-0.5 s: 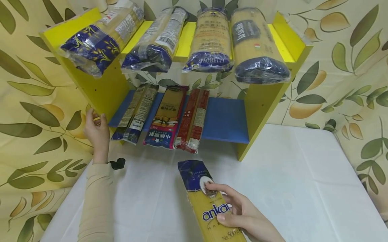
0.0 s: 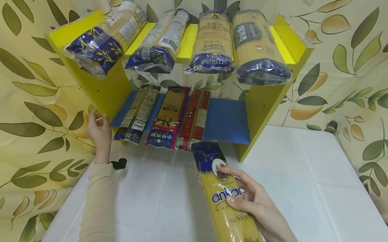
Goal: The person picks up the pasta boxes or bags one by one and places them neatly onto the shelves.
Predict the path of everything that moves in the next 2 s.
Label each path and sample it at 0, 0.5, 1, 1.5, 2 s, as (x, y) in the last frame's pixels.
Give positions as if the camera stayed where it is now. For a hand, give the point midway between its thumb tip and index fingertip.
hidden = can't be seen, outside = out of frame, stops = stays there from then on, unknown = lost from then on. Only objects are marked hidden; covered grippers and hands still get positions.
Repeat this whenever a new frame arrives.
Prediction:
yellow and blue Ankara spaghetti bag: (228, 200) (230, 169) (222, 141) (223, 126) hidden
right hand: (231, 182) (236, 151) (231, 130) (231, 113) unknown

